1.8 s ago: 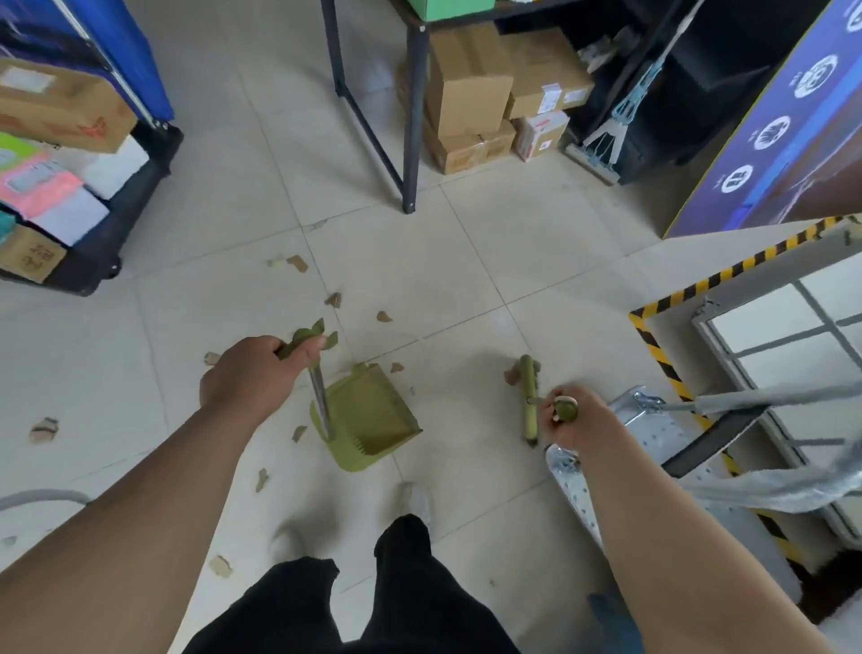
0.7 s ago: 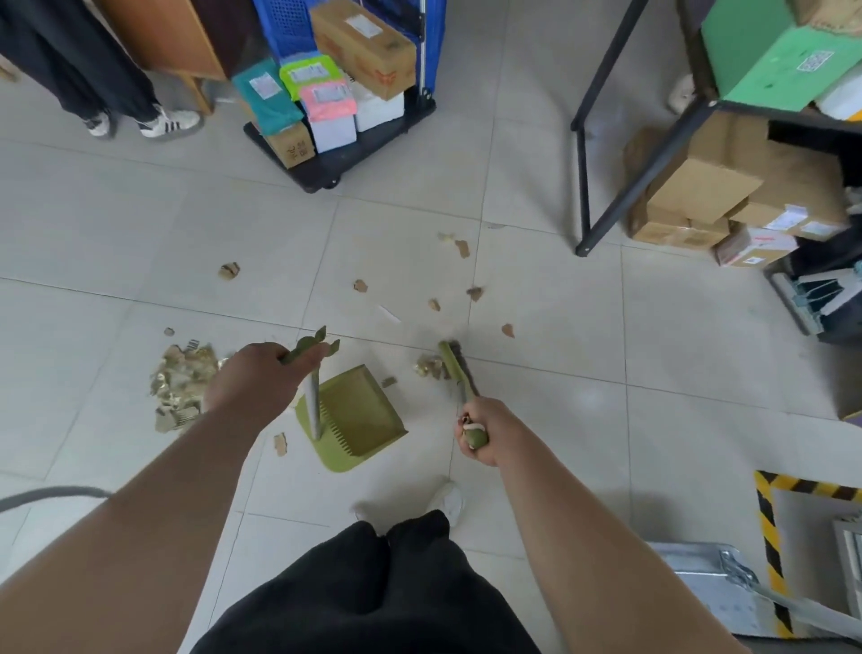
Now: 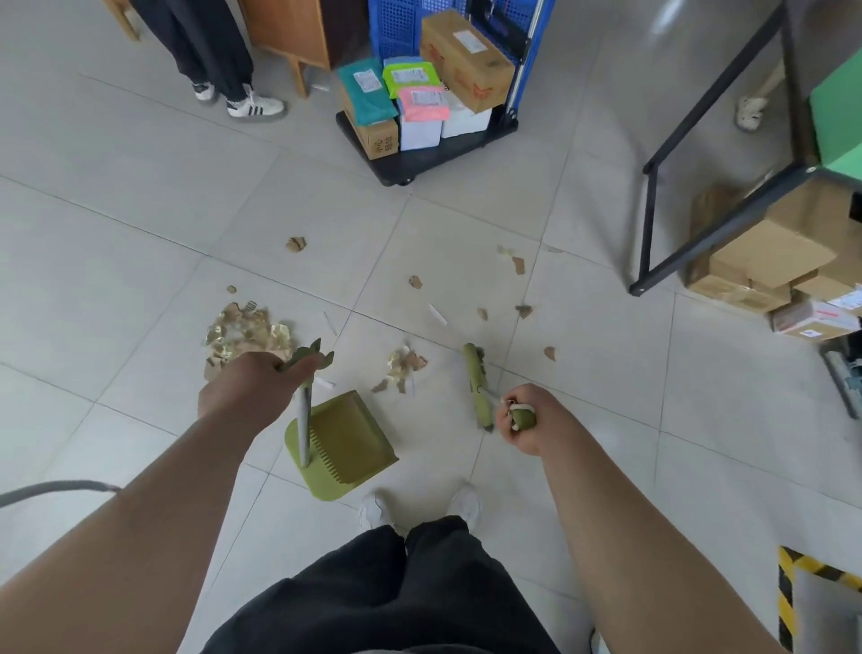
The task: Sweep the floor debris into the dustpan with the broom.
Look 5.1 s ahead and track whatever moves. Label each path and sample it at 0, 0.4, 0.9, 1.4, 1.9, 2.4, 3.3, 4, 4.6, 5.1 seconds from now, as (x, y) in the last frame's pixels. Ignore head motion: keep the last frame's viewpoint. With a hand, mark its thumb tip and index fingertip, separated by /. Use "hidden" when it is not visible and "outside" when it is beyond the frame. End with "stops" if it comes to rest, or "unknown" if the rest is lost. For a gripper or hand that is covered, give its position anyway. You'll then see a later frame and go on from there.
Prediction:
green long-handled dustpan: (339, 444) (302, 450) (413, 391) (552, 317) (528, 305) (516, 262) (529, 220) (503, 265) (468, 318) (437, 391)
green broom with metal handle: (480, 388) (396, 378) (555, 334) (647, 326) (577, 263) (589, 228) (565, 169) (483, 198) (527, 249) (416, 289)
left hand: (316, 352)/(277, 397) (278, 366)/(234, 413) (412, 310)/(370, 348) (513, 250)/(487, 284) (486, 240)/(466, 279) (489, 188)/(464, 222) (480, 177)/(476, 219) (444, 223)/(447, 266) (407, 280)/(407, 335) (373, 363)/(385, 423)
right hand: (507, 410)/(507, 404) (431, 396)/(426, 393) (584, 380)/(588, 373) (666, 322)/(653, 317) (593, 282)/(579, 277) (626, 250)/(630, 242) (579, 183)/(578, 178) (537, 201)/(540, 199) (539, 245)/(539, 239) (445, 273)/(444, 270)

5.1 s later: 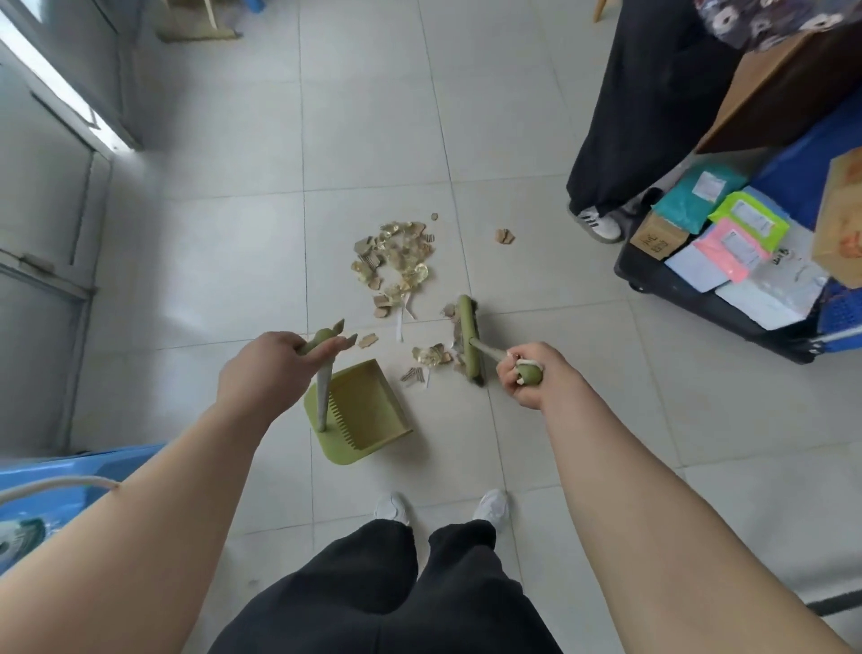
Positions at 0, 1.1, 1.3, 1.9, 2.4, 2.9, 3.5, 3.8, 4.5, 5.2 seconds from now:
green long-handled dustpan: (356, 411) (285, 425) (292, 409) (384, 266) (414, 201) (392, 187) (326, 214) (264, 248) (156, 307) (127, 331)
green broom with metal handle: (470, 341) (400, 348) (408, 312) (478, 242) (537, 168) (485, 142) (400, 172) (397, 207) (342, 275) (288, 327)
left hand: (345, 334)/(299, 377) (249, 343)/(214, 393) (270, 325)/(229, 376) (341, 194)/(310, 241) (375, 135)/(348, 172) (345, 127)/(320, 174) (273, 145)/(249, 199) (207, 162)/(180, 214) (121, 232)/(92, 281) (97, 237)/(69, 287)
right hand: (507, 361)/(506, 357) (431, 339)/(433, 324) (468, 325)/(456, 316) (500, 251)/(499, 242) (556, 191)/(556, 179) (491, 164)/(477, 155) (433, 195)/(425, 189) (424, 235)/(416, 229) (364, 286)/(357, 276) (315, 313)/(307, 296)

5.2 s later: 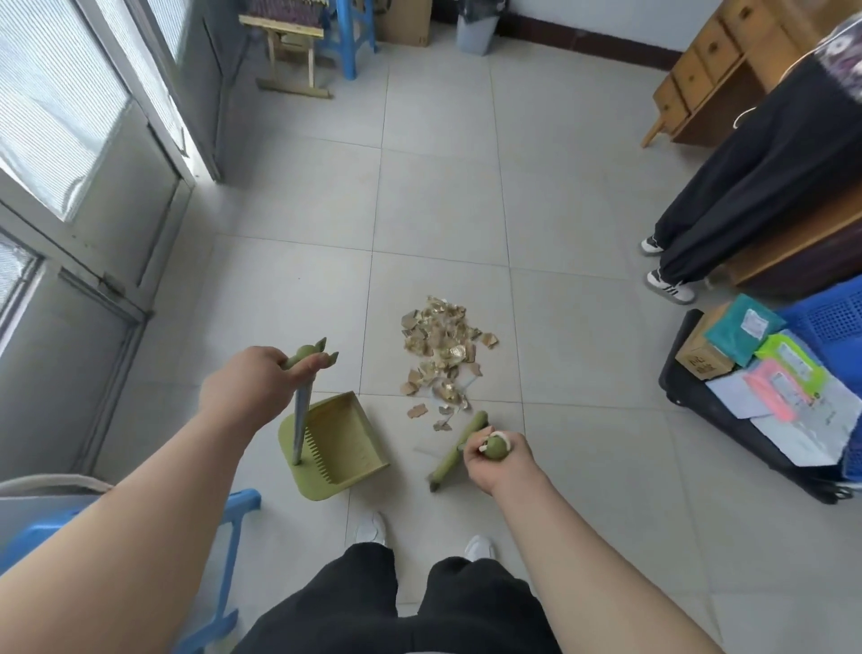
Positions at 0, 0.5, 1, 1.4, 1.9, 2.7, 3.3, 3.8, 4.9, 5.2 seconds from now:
green long-handled dustpan: (333, 445) (337, 411) (354, 395) (394, 386) (449, 359) (477, 290) (492, 253) (495, 256) (478, 257) (470, 245)
green broom with metal handle: (458, 449) (437, 388) (470, 338) (505, 339) (539, 302) (550, 242) (528, 207) (514, 238) (547, 253) (532, 258)
pile of cardboard scraps: (442, 351) (442, 351) (442, 351) (442, 351) (442, 351) (442, 351) (442, 351) (442, 351) (496, 256) (487, 245)
left hand: (326, 350)/(279, 390) (323, 337)/(280, 377) (350, 321)/(305, 354) (392, 302)/(347, 334) (427, 282)/(396, 316) (453, 242)/(433, 275) (468, 215)/(455, 243) (469, 212)/(457, 243) (455, 216)/(430, 240) (455, 213)/(429, 232)
right hand: (483, 438)/(486, 424) (475, 347)/(478, 336) (522, 339)/(527, 335) (560, 355)/(569, 344) (580, 326)/(587, 316) (589, 266)/(595, 261) (562, 232)/(561, 234) (573, 264)/(566, 267) (598, 296)/(592, 297) (571, 308)/(560, 308)

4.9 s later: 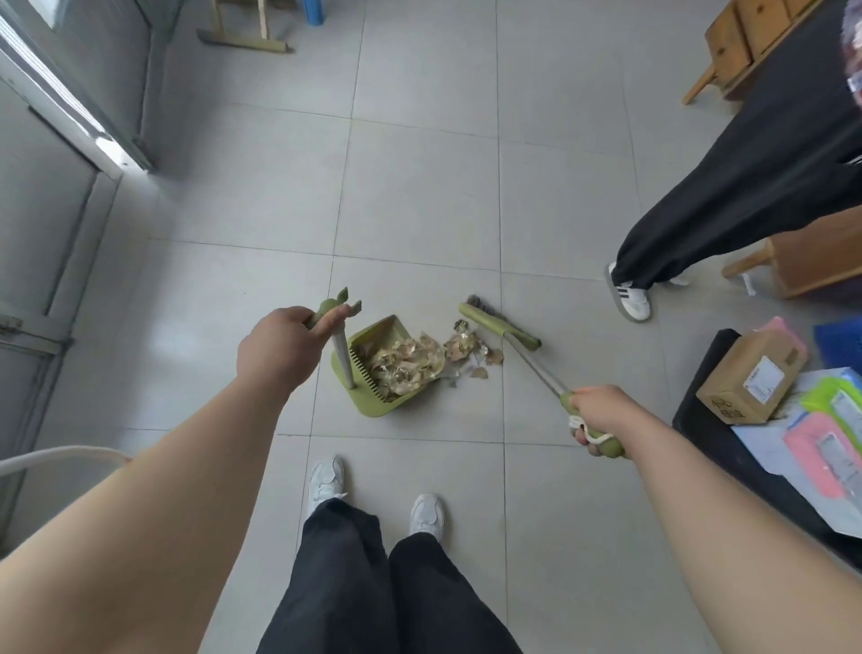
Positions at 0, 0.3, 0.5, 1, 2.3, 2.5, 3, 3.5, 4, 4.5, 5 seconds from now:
green long-handled dustpan: (381, 367) (371, 347) (362, 339) (352, 341) (333, 350) (333, 352) (326, 367) (324, 372) (309, 365) (304, 358) (323, 268)
green broom with metal handle: (505, 332) (482, 339) (441, 327) (400, 318) (380, 339) (416, 342) (388, 375) (375, 359) (408, 339) (343, 347) (398, 245)
pile of cardboard scraps: (411, 363) (398, 346) (384, 339) (366, 346) (351, 358) (350, 354) (341, 371) (336, 374) (321, 363) (314, 360) (337, 263)
left hand: (345, 304)/(304, 344) (348, 295)/(305, 329) (340, 290)/(299, 325) (324, 284)/(293, 323) (312, 288)/(270, 321) (301, 292)/(258, 325) (302, 308)/(260, 338) (261, 305)/(244, 332) (242, 307)/(224, 335) (234, 291)/(219, 327) (230, 223)/(222, 269)
right hand: (574, 407)/(564, 409) (531, 427)/(515, 427) (497, 421)/(484, 432) (494, 420)/(483, 433) (462, 442)/(452, 450) (486, 451)/(473, 463) (435, 474)/(423, 467) (471, 457)/(461, 449) (443, 417)/(436, 408) (445, 416)/(437, 430) (497, 346)/(484, 354)

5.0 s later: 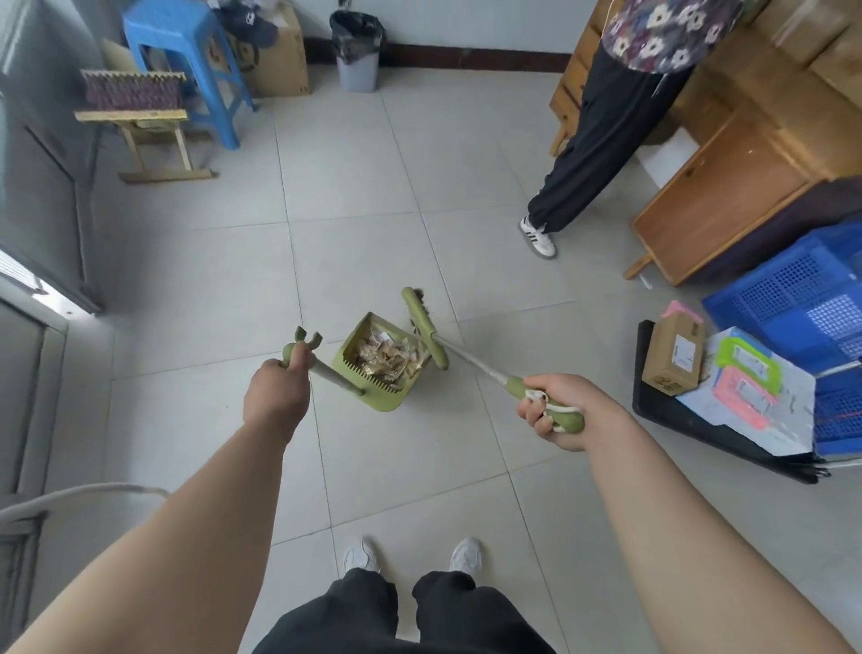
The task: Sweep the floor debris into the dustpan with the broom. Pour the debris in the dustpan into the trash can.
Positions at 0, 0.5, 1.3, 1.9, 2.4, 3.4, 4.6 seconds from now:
green long-handled dustpan: (377, 364) (380, 274) (419, 115) (388, 19) outside outside outside
green broom with metal handle: (431, 333) (438, 229) (455, 77) outside outside outside outside
pile of cardboard scraps: (387, 357) (384, 269) (423, 115) (391, 21) outside outside outside
left hand: (300, 350)/(299, 387) (291, 262)/(298, 303) (347, 80)/(353, 127) outside/(328, 21) outside outside outside
right hand: (523, 385)/(518, 393) (526, 295)/(522, 300) (545, 125)/(535, 129) (505, 16)/(500, 18) outside outside outside

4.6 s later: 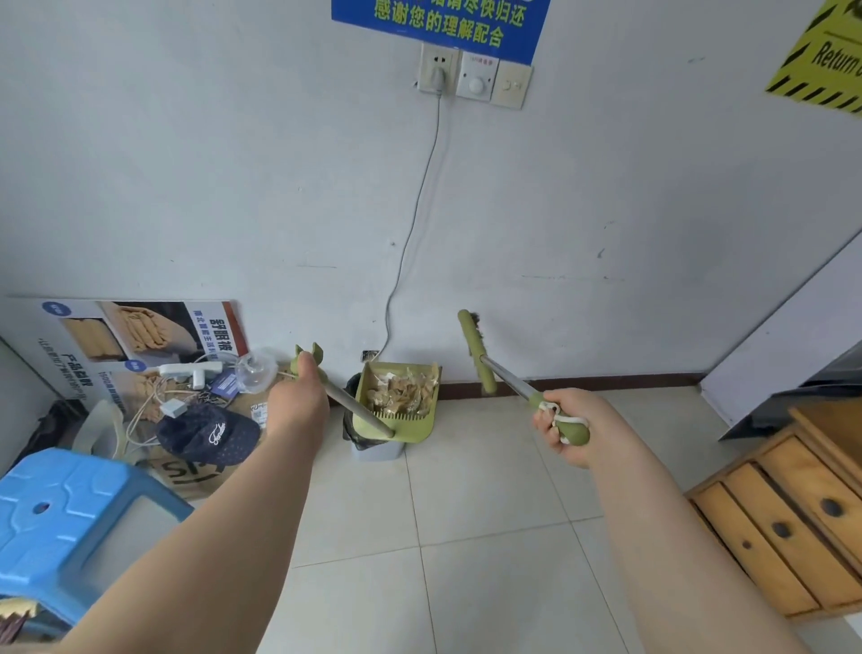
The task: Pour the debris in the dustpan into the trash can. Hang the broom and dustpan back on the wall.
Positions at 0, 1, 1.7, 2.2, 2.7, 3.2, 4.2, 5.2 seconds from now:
green long-handled dustpan: (395, 403) (432, 367) (404, 363) (390, 363) (389, 362) (394, 358) (401, 359) (416, 347)
green broom with metal handle: (481, 356) (483, 355) (444, 347) (431, 352) (427, 352) (430, 343) (437, 343) (479, 310)
pile of cardboard scraps: (400, 392) (430, 356) (393, 356) (373, 363) (363, 371) (355, 376) (355, 376) hidden
left hand: (304, 357)/(325, 388) (296, 385)/(327, 389) (268, 416)/(300, 414) (260, 440)/(289, 434) (261, 442)/(291, 432) (278, 439)/(288, 435) (263, 390)/(280, 388) (431, 250)/(403, 278)
right hand: (540, 400)/(538, 403) (524, 370)/(528, 368) (491, 363)/(489, 361) (484, 364)/(484, 363) (481, 361)/(481, 359) (482, 356)/(481, 354) (486, 350)/(483, 346) (543, 285)/(545, 279)

